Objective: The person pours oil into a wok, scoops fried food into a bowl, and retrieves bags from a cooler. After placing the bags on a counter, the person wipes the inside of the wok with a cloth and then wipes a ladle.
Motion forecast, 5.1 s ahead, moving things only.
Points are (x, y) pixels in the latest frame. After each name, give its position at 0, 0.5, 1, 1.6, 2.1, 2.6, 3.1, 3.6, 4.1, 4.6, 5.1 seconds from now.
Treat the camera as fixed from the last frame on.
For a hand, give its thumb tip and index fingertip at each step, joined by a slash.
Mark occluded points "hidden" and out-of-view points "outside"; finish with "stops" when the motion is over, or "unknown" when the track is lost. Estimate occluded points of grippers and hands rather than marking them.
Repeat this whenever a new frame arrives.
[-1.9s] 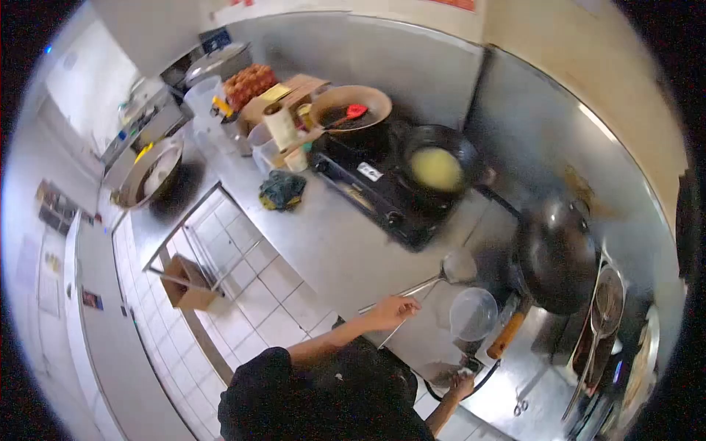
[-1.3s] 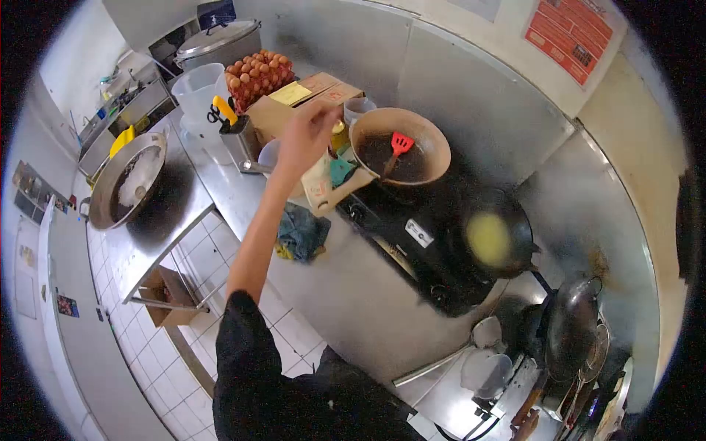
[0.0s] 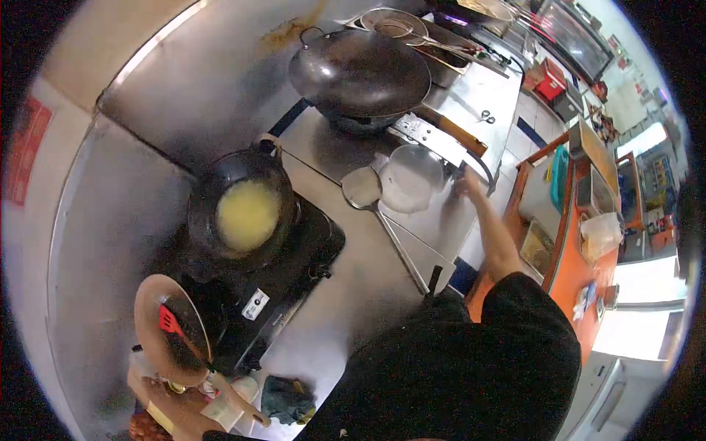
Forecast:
clear plastic oil jug: hidden (117, 381) (68, 310) (300, 101) (326, 75) (330, 54) (344, 260) (336, 343) (327, 346) stops
left hand: (141, 376)/(147, 377) (102, 398)/(103, 392) unknown
right hand: (463, 164)/(457, 175) (462, 161)/(461, 168) (464, 166)/(457, 174) (469, 165)/(455, 180) (472, 164)/(457, 176) (481, 140)/(467, 156) (430, 152)/(431, 148) (462, 150)/(458, 148) (473, 129)/(473, 129) (452, 140)/(453, 142) (506, 183)/(497, 187)

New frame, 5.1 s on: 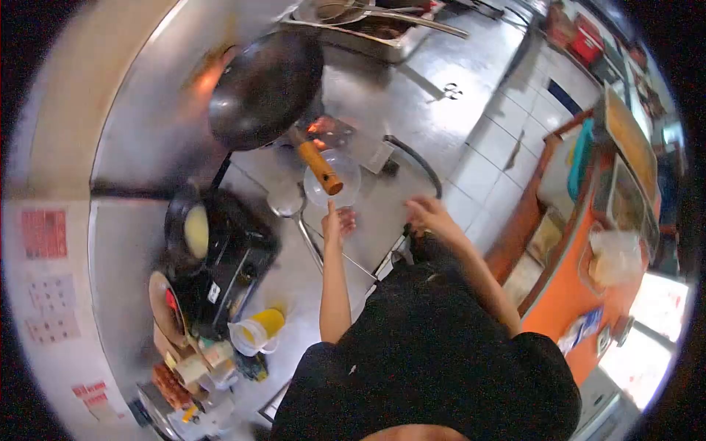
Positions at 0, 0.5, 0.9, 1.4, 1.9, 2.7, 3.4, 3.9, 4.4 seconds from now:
clear plastic bowl: (332, 182) (430, 225) (582, 228) (586, 95) (597, 52) (625, 58) (663, 118) hidden hidden
left hand: (332, 201)/(346, 209) (413, 245)/(416, 259) (581, 209)/(574, 211) (572, 72)/(568, 74) (589, 18)/(590, 22) unknown
right hand: (410, 204)/(406, 205) (494, 252)/(494, 242) (601, 241)/(592, 232) (601, 101)/(593, 100) (609, 62)/(602, 64) (631, 66)/(629, 68) unknown

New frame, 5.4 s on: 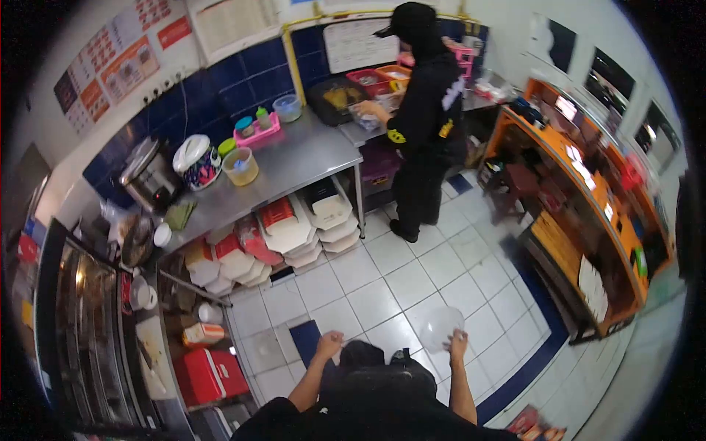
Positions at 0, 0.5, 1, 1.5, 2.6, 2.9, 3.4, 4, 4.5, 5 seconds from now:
clear plastic bowl: (441, 329) (344, 191) (325, 144) stops
small clear bag of green leaves: hidden hidden hidden (372, 94) (325, 137) (315, 140) stops
black mesh food cover: (335, 99) (335, 99) (335, 99) (335, 99) (335, 99) (335, 99) (342, 86) (332, 45) (325, 53) (325, 53)
black measuring scoop: hidden (349, 98) (349, 98) (349, 98) (349, 98) (349, 98) (349, 98) (348, 95) (345, 81) (352, 95)
left hand: (341, 336)/(342, 336) (333, 192)/(328, 195) (311, 148)/(309, 150) (311, 170)/(310, 174) (322, 125)/(320, 126) (315, 128)/(309, 127) (347, 109)/(348, 111) (351, 93)/(347, 96) (346, 83)/(345, 81) (354, 96)/(354, 93)
right hand: (456, 330)/(458, 330) (357, 169)/(359, 174) (357, 72)/(355, 74) (367, 85)/(372, 89) (336, 110)/(335, 110) (361, 115)/(357, 117) (359, 99)/(359, 100) (331, 37)/(329, 42) (369, 82)/(367, 85) (366, 92)/(362, 94)

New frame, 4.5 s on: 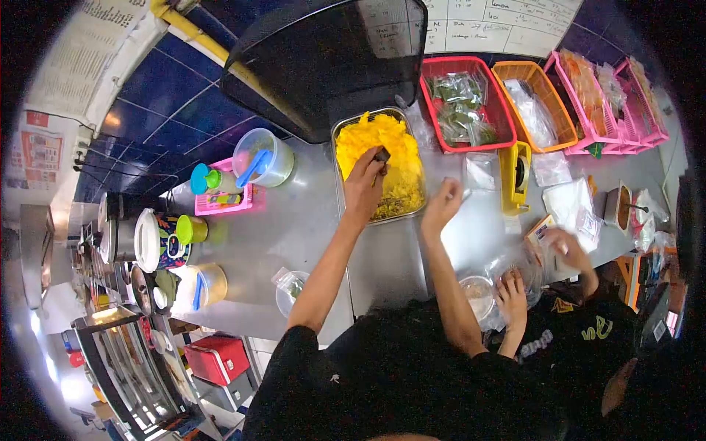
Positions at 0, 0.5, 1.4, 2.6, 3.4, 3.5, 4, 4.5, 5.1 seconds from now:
black measuring scoop: (382, 157) (399, 179) (351, 199) (308, 305) (288, 321) (290, 321) (297, 313) (294, 322) (293, 315)
left hand: (381, 171)/(380, 164) (399, 190)/(402, 183) (357, 198)/(359, 196) (319, 322)/(315, 311) (294, 332)/(289, 325) (296, 331)/(290, 323) (303, 320)/(297, 311) (299, 330)/(293, 322) (296, 323)/(290, 317)
right hand: (450, 177)/(444, 176) (435, 183)/(425, 178) (436, 190)/(432, 183) (328, 307)/(330, 303) (284, 283)/(282, 275) (281, 286)/(280, 278) (303, 283)/(304, 272) (288, 293)/(286, 287) (380, 263)/(376, 267)

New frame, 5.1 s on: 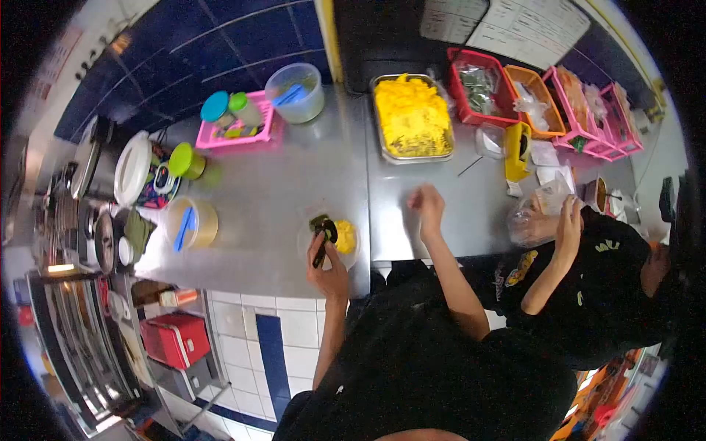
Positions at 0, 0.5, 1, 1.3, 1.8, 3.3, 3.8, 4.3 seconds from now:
black measuring scoop: (327, 235) (412, 106) (415, 129) (437, 150) (408, 136) (319, 259) (315, 257) (328, 247)
left hand: (331, 243)/(326, 234) (412, 122)/(423, 105) (419, 140)/(425, 131) (443, 145)/(446, 140) (404, 135)/(403, 133) (322, 283)/(325, 264) (318, 281)/(321, 262) (325, 272)/(330, 255)
right hand: (423, 186)/(416, 193) (458, 142)/(437, 142) (456, 140)/(435, 136) (451, 148)/(433, 141) (447, 169)/(432, 167) (354, 251)/(357, 257) stops

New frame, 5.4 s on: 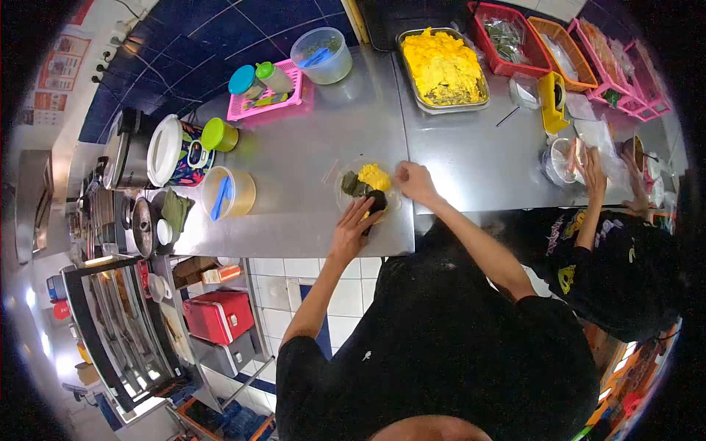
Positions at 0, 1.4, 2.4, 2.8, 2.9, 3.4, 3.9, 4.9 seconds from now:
black measuring scoop: (375, 203) (366, 196) (448, 92) stops
small sachet of brown seasoning: hidden hidden hidden hidden hidden (621, 102) (611, 66) (616, 62)
left hand: (365, 234)/(381, 213) (369, 220)/(376, 206) (472, 117)/(468, 120) (515, 119)/(514, 121) (520, 112)/(519, 114) (531, 101)/(529, 105) (532, 101)/(529, 105) (513, 119)/(513, 120)
right hand: (397, 177)/(401, 177) (417, 169)/(420, 169) (601, 82)/(602, 79) (596, 78)/(597, 77) (599, 82)/(599, 81) (633, 109)/(630, 110) (617, 58)/(616, 59) (620, 57)/(621, 55)

